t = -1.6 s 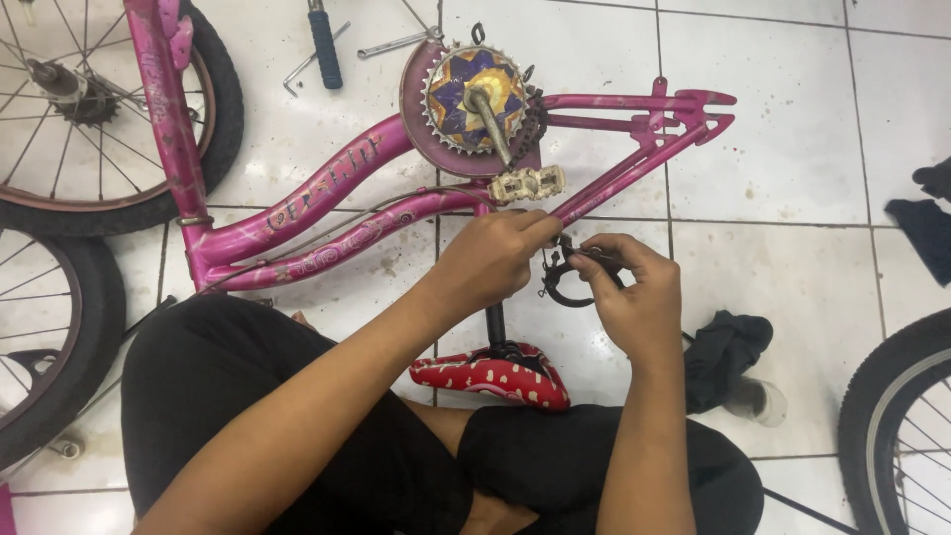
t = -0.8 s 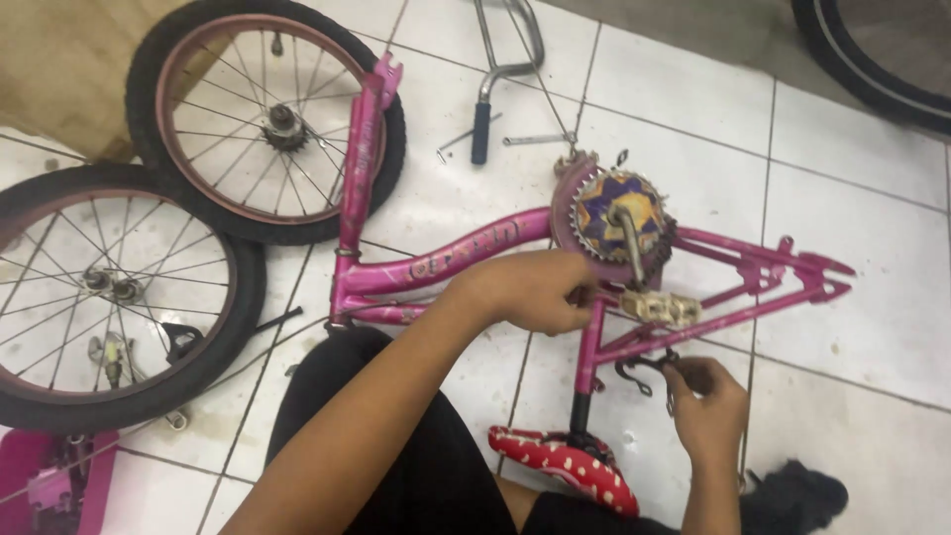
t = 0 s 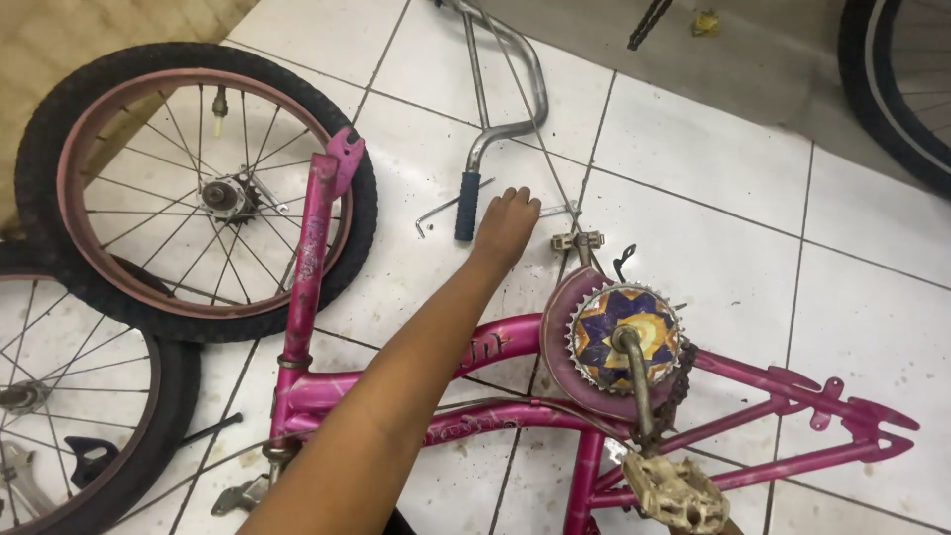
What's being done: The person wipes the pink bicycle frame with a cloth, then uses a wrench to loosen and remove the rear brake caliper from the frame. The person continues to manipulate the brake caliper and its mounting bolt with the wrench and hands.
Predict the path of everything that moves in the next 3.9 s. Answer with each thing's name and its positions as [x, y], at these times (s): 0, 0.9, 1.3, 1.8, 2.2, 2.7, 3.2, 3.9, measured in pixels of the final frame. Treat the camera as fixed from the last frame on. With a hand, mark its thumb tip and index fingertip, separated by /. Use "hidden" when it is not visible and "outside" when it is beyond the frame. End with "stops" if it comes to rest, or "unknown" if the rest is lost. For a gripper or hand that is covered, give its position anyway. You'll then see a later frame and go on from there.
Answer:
black brake caliper: [654, 505] [687, 524] [716, 534] [717, 510] [710, 516] [702, 522] [715, 520] [742, 520]
longer silver wrench: [547, 211] [682, 352] outside outside outside outside outside outside
left hand: [521, 220]/[527, 215] [616, 338]/[616, 338] outside [702, 527]/[689, 515] outside [647, 509]/[697, 464] [697, 504]/[708, 490] [699, 507]/[704, 495]
right hand: [667, 492]/[676, 483] [711, 520]/[719, 508] [724, 524]/[731, 521] [734, 513]/[729, 505] [707, 534]/[687, 482] [751, 515]/[725, 506] outside/[760, 529] outside

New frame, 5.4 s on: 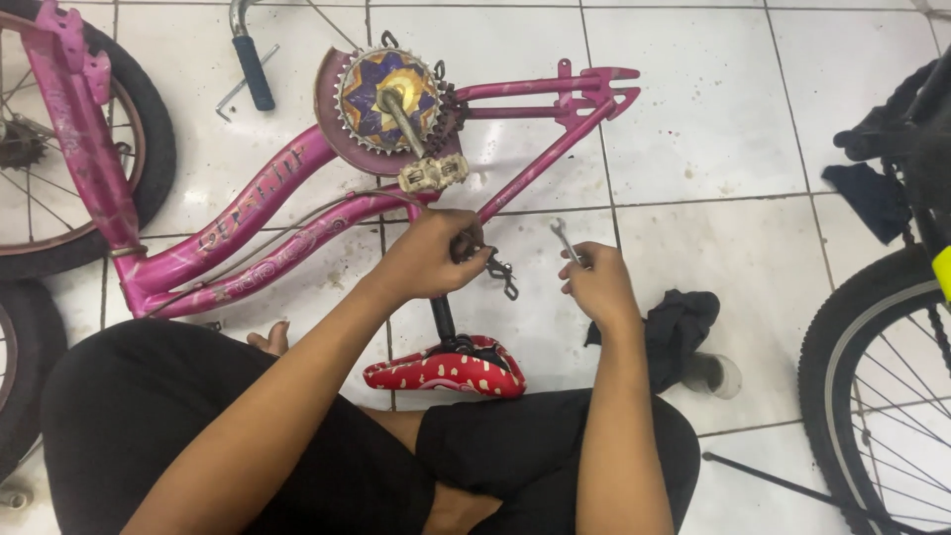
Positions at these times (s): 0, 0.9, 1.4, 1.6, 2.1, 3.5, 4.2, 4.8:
black brake caliper: [495, 267] [495, 265] [502, 241] [499, 242] [500, 249] [492, 251] [498, 243] hidden
longer silver wrench: [571, 250] [509, 273] [511, 272] [511, 272] [511, 272] [533, 268] [511, 232] [467, 276]
black cloth: [673, 333] [673, 333] [638, 340] [626, 336] [582, 225] [574, 246] stops
left hand: [487, 253]/[480, 246] [482, 247]/[479, 247] [480, 231]/[476, 230] [474, 230]/[471, 228] [477, 234]/[472, 235] [473, 239]/[471, 237] [470, 240]/[473, 242] [266, 292]/[272, 296]
right hand: [575, 270]/[566, 257] [518, 277]/[514, 258] [643, 291]/[674, 267] [616, 312]/[653, 286] [587, 249]/[591, 217] [525, 282]/[533, 271] [519, 260]/[507, 267] [479, 315]/[469, 329]

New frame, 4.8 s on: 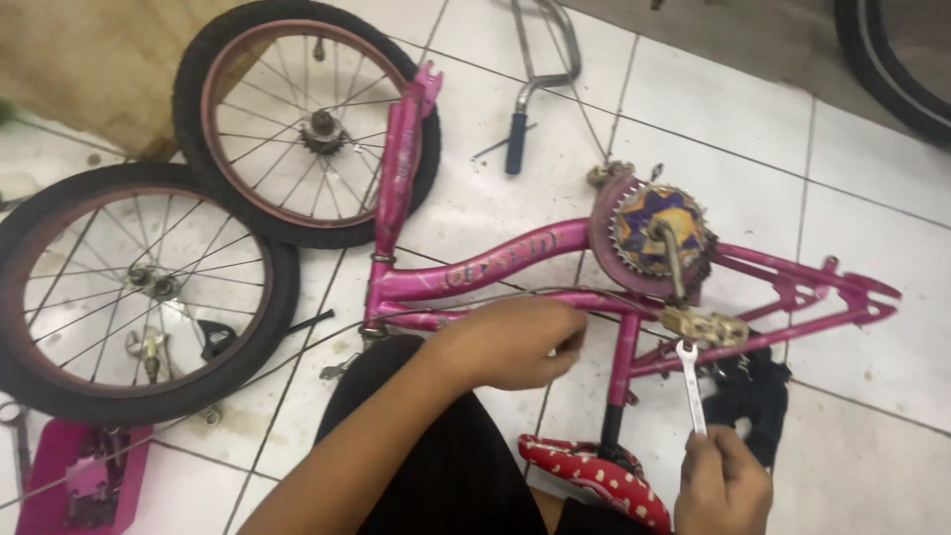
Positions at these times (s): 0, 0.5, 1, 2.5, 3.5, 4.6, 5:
longer silver wrench: [695, 398] [450, 176] [458, 194] [447, 202] [439, 204] [436, 204] [434, 196]
short silver wrench: hidden [372, 137] [372, 137] [362, 141] hidden hidden [347, 127]
left hand: [561, 354]/[557, 356] [367, 179]/[362, 166] [383, 162]/[368, 139] [361, 157]/[361, 156] [362, 175]/[364, 169] [362, 174]/[359, 167] [343, 132]/[340, 127]
right hand: [703, 444]/[682, 451] [457, 209]/[448, 220] [463, 220]/[460, 227] [454, 224]/[456, 231] [449, 223]/[451, 232] stops

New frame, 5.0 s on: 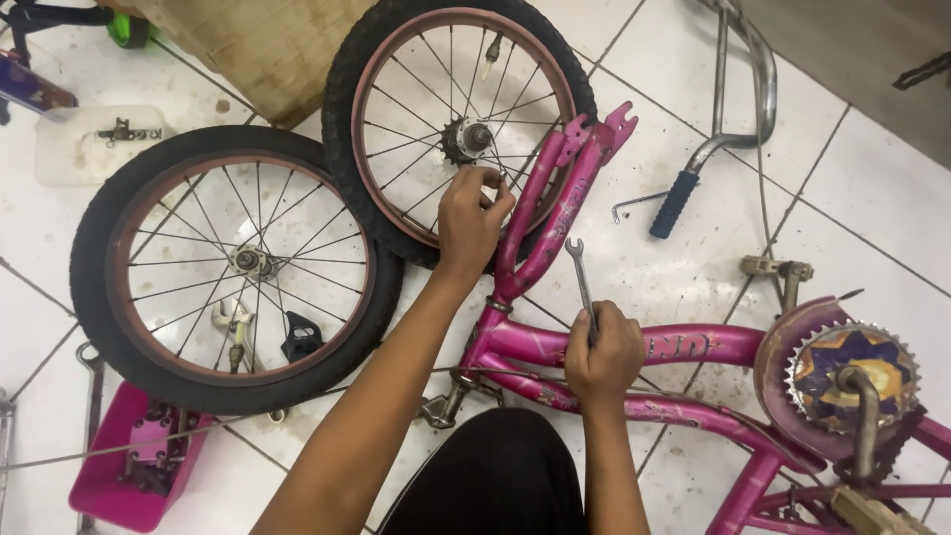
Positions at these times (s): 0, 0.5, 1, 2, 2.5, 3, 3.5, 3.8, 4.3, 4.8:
longer silver wrench: [584, 285] [726, 396] outside outside outside stops
short silver wrench: [505, 180] [650, 290] [852, 529] outside outside outside outside outside outside outside
left hand: [501, 187]/[500, 181] [656, 273]/[650, 257] [875, 519]/[868, 493] outside outside outside outside outside outside outside
right hand: [587, 311]/[583, 318] [662, 358]/[636, 362] outside outside outside outside outside outside outside outside

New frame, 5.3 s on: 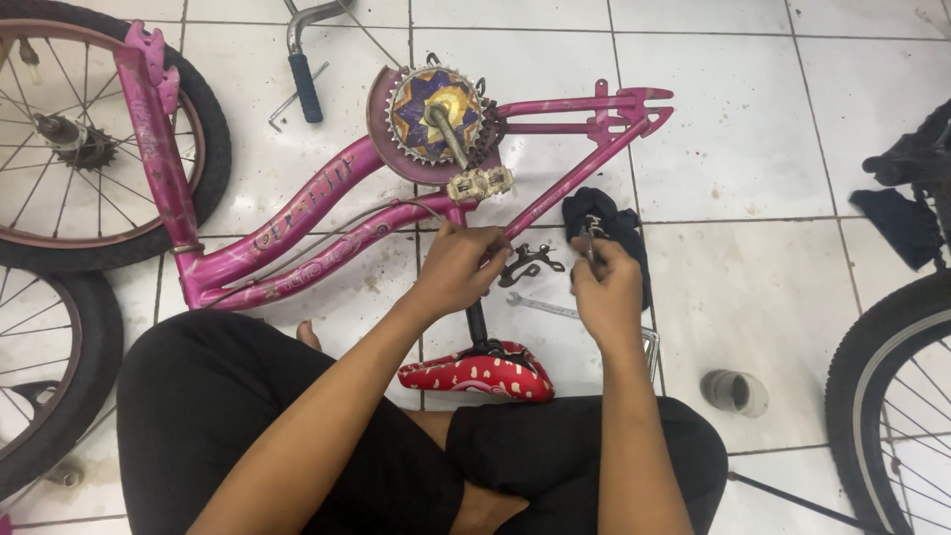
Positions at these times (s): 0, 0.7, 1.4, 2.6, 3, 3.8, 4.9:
short silver wrench: [591, 256] [535, 270] [522, 271] [530, 271] [531, 272] [522, 274] [548, 276]
right hand: [581, 261]/[577, 246] [536, 279]/[532, 279] [519, 268]/[507, 282] [531, 275]/[527, 276] [532, 275]/[530, 278] [522, 276]/[519, 278] [530, 266]/[530, 261]

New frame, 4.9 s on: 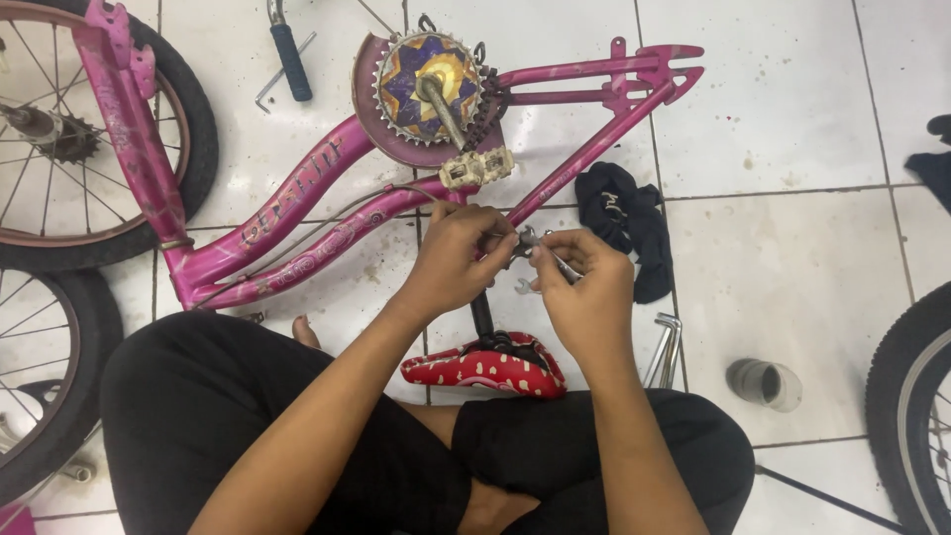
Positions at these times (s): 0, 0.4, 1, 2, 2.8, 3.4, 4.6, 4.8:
black brake caliper: [529, 244] [530, 244] [522, 244] [537, 244] [517, 249] [526, 240] [541, 232] [546, 233]
short silver wrench: [559, 263] [566, 265] [542, 258] [576, 262] [527, 254] [531, 264] [531, 258] [518, 242]
right hand: [539, 253]/[539, 247] [555, 258]/[547, 253] [540, 254]/[530, 250] [565, 275]/[571, 242] [530, 246]/[519, 233] [517, 261]/[520, 220] [528, 249]/[524, 261] [513, 247]/[494, 266]

